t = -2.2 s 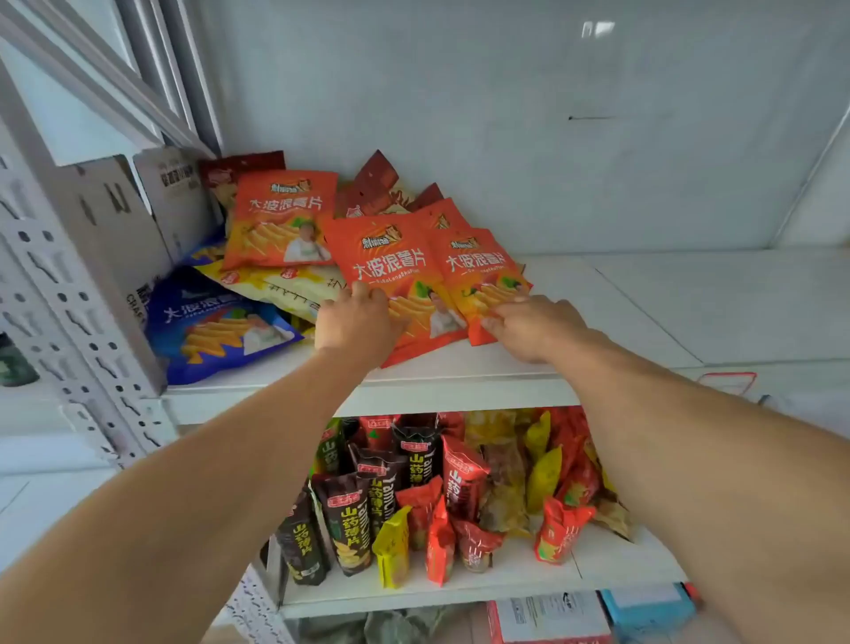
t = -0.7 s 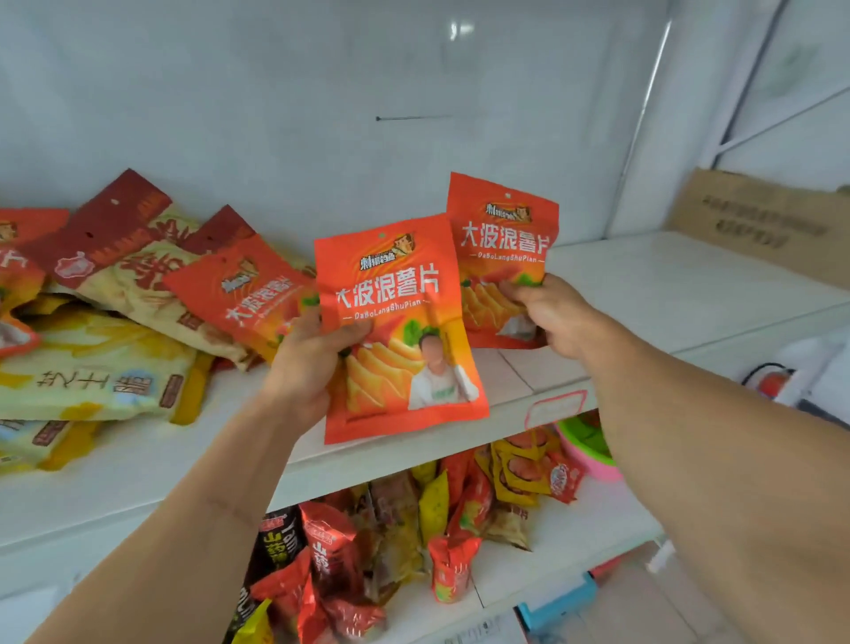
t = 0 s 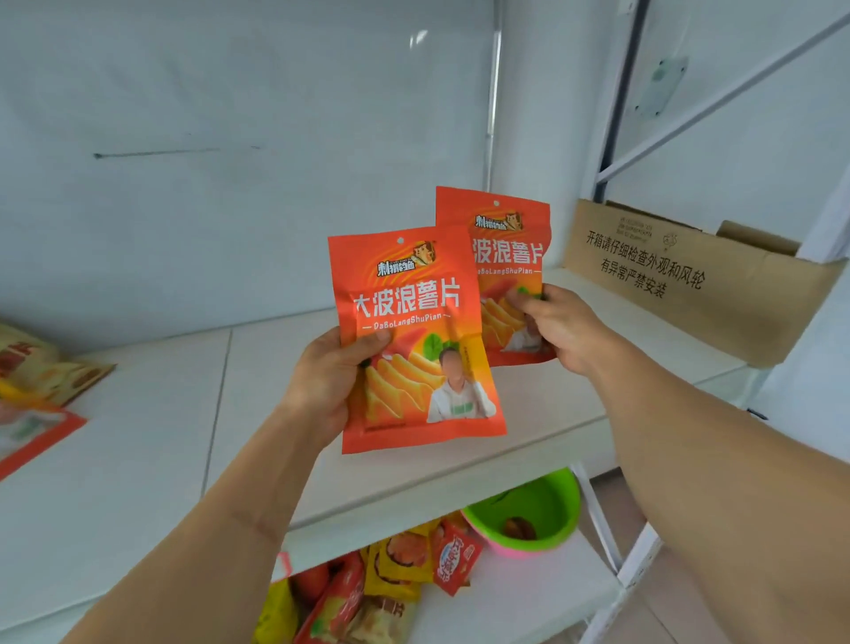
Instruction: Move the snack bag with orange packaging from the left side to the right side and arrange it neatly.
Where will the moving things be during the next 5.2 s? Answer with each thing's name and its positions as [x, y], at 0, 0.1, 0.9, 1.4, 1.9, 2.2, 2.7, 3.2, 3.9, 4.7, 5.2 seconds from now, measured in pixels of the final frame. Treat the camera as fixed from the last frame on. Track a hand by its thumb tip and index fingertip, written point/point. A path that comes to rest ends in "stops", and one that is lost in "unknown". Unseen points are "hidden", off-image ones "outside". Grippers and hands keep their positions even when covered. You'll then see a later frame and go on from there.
orange wavy chips bag: [499, 272] [514, 265] [547, 237] [520, 227] stops
orange wavy chips bag: [414, 339] [441, 322] [561, 288] [568, 279] [562, 277] stops
orange wavy chips bag: [27, 428] [27, 428] [27, 428] [27, 428] [27, 428] [27, 428] [27, 428] [27, 428] outside outside outside
left hand: [391, 336]/[392, 328] [420, 319]/[419, 313] [543, 286]/[538, 285] [550, 269]/[543, 272] [536, 263]/[516, 272] [479, 290]/[466, 296] [289, 373]/[263, 378] outside outside outside outside
right hand: [502, 292]/[499, 297] [515, 284]/[513, 290] [595, 231]/[569, 256] [563, 244]/[556, 253] [555, 238]/[572, 222] [502, 268]/[499, 271] [319, 344]/[317, 347] outside/[27, 407] outside outside outside

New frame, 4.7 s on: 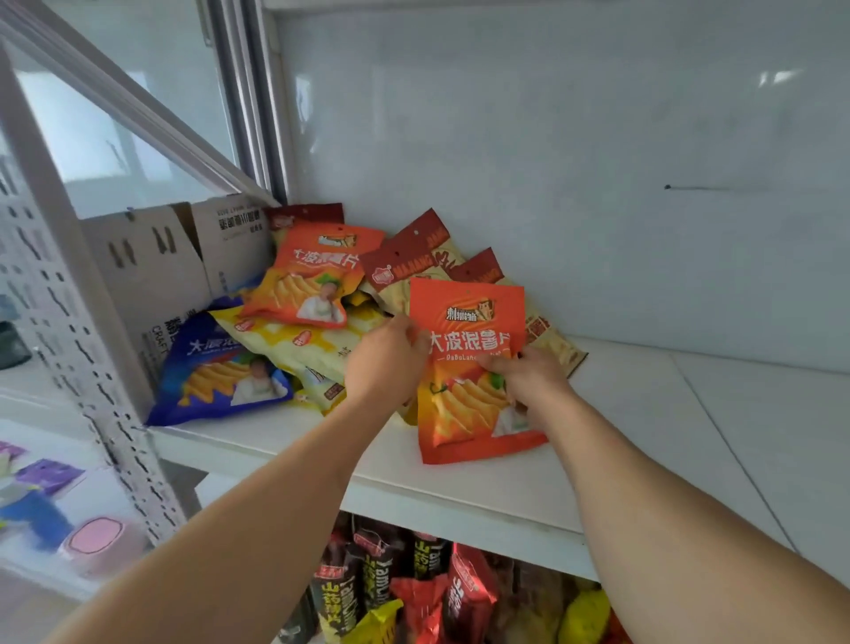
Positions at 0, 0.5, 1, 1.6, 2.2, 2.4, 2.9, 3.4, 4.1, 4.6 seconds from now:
orange wavy chips bag: [471, 369] [425, 329] [402, 331] [428, 333] [615, 445] [796, 550] outside outside outside outside
orange wavy chips bag: [312, 274] [312, 274] [326, 274] [322, 285] [452, 421] [559, 483] outside outside outside outside
left hand: [422, 323]/[415, 324] [326, 267]/[323, 268] [315, 269]/[273, 255] [303, 278]/[295, 267] [406, 439]/[417, 414] [525, 523]/[532, 487] outside outside outside outside
right hand: [472, 351]/[485, 355] [421, 314]/[428, 325] [392, 311]/[402, 321] [421, 325]/[430, 344] [605, 450]/[607, 465] [806, 583]/[804, 570] outside outside outside outside

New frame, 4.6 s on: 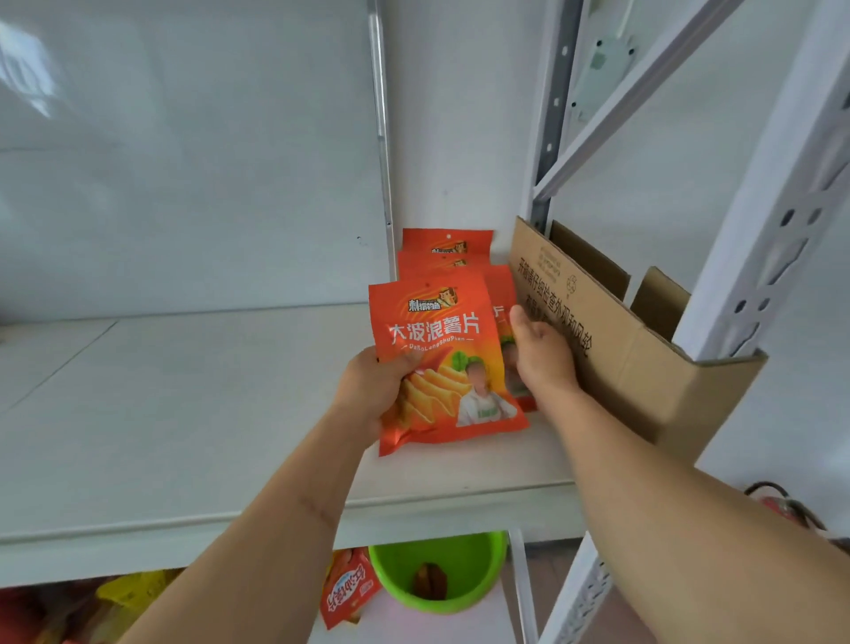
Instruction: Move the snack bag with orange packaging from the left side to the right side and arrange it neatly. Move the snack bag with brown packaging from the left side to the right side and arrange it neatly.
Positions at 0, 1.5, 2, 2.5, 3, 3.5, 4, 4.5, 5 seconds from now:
orange wavy chips bag: [505, 319] [457, 265] stops
orange wavy chips bag: [442, 361] [466, 348] stops
brown and beige Majiang chips bag: outside outside outside outside outside outside outside outside [258, 319]
brown and beige Majiang chips bag: outside outside outside outside outside outside outside outside [180, 341]
left hand: [423, 353]/[419, 353] [289, 384]/[281, 383] outside outside outside outside outside outside [100, 349]/[138, 349]
right hand: [514, 306]/[503, 351] [345, 368]/[348, 362] [6, 427]/[26, 422] outside outside outside outside [29, 358]/[41, 374] [253, 326]/[277, 336]

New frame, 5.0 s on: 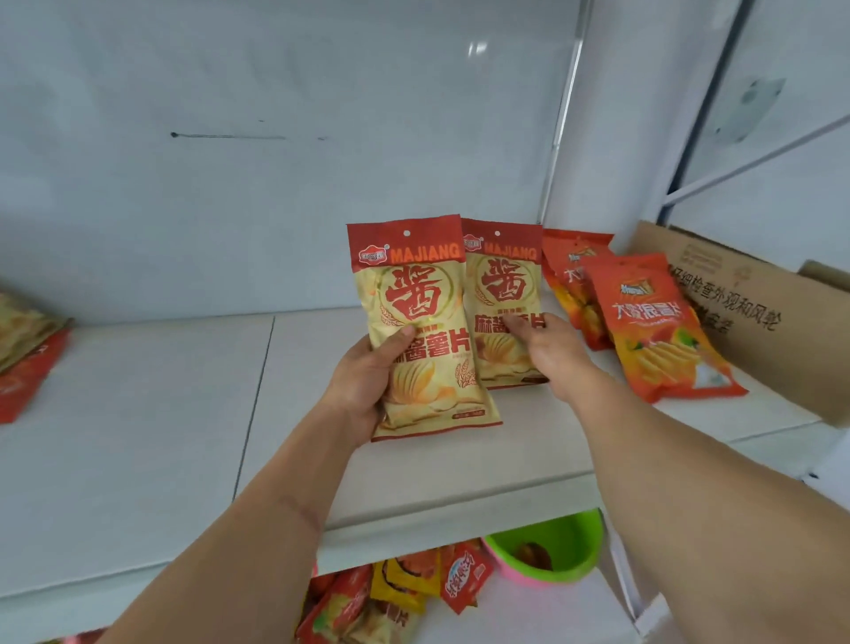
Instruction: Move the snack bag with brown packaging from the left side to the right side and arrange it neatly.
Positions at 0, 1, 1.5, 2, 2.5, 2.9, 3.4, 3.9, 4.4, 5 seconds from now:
brown and beige Majiang chips bag: [506, 304] [506, 279] [494, 232] stops
brown and beige Majiang chips bag: [421, 327] [481, 311] [505, 311] [508, 307] [503, 289] stops
brown and beige Majiang chips bag: [24, 332] [24, 332] [24, 332] [24, 332] [24, 332] [24, 332] [24, 332] outside outside outside
left hand: [416, 330]/[418, 332] [487, 302]/[480, 314] [513, 301]/[483, 314] [500, 294]/[459, 302] [393, 349]/[373, 353] [175, 400]/[155, 401] outside outside outside outside
right hand: [505, 309]/[509, 320] [537, 272]/[524, 294] [526, 277]/[519, 296] [533, 281]/[544, 273] [438, 333]/[427, 329] [261, 381]/[252, 381] [45, 376]/[42, 373] outside outside outside

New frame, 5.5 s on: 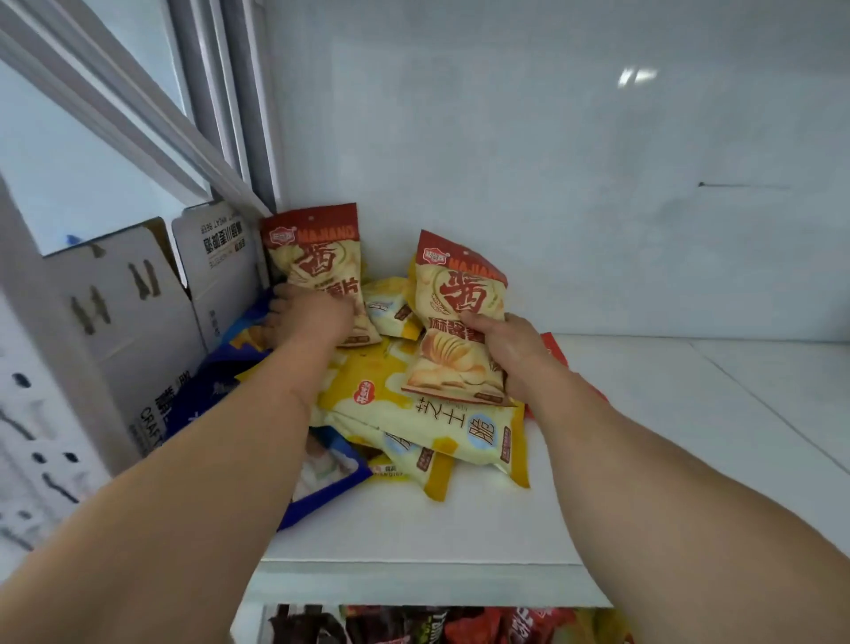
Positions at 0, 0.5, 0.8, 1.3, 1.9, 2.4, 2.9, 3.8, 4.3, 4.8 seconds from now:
brown and beige Majiang chips bag: [460, 319] [459, 329] [506, 328] [766, 401] outside outside outside outside outside hidden
brown and beige Majiang chips bag: [319, 272] [327, 262] [380, 246] [634, 397] outside outside outside outside outside outside
left hand: [349, 296]/[270, 290] [346, 300]/[291, 267] [387, 279]/[365, 265] [641, 416]/[621, 390] outside outside outside outside outside outside
right hand: [457, 315]/[466, 322] [458, 322]/[463, 328] [508, 325]/[506, 330] [763, 397]/[760, 402] outside outside outside outside outside outside

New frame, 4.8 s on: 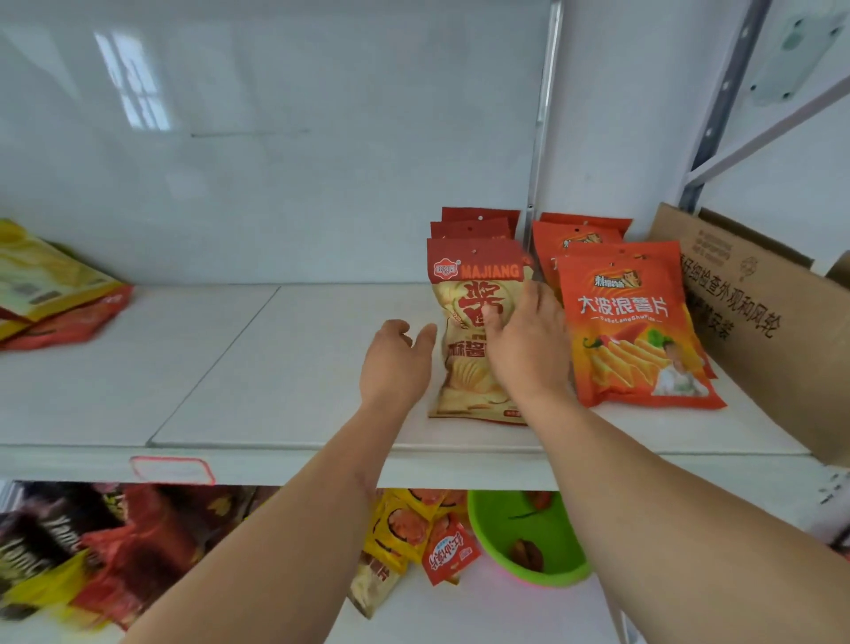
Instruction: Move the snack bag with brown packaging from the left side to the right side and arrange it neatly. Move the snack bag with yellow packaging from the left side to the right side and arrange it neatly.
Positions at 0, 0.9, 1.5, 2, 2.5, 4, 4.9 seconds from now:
brown and beige Majiang chips bag: [478, 329] [367, 328] hidden hidden hidden hidden hidden
yellow cheese crisps bag: [46, 276] [46, 276] [46, 276] [26, 278] [18, 297] [119, 246] [338, 290]
yellow cheese crisps bag: [22, 344] [22, 344] [22, 344] [22, 344] outside [48, 322] [261, 341]
left hand: [429, 321]/[403, 320] [11, 368]/[16, 365] outside outside outside outside [148, 322]/[177, 329]
right hand: [491, 305]/[528, 282] [94, 353]/[122, 355] [8, 282]/[39, 273] outside/[74, 268] outside/[62, 289] [90, 246]/[131, 258] [327, 288]/[352, 301]

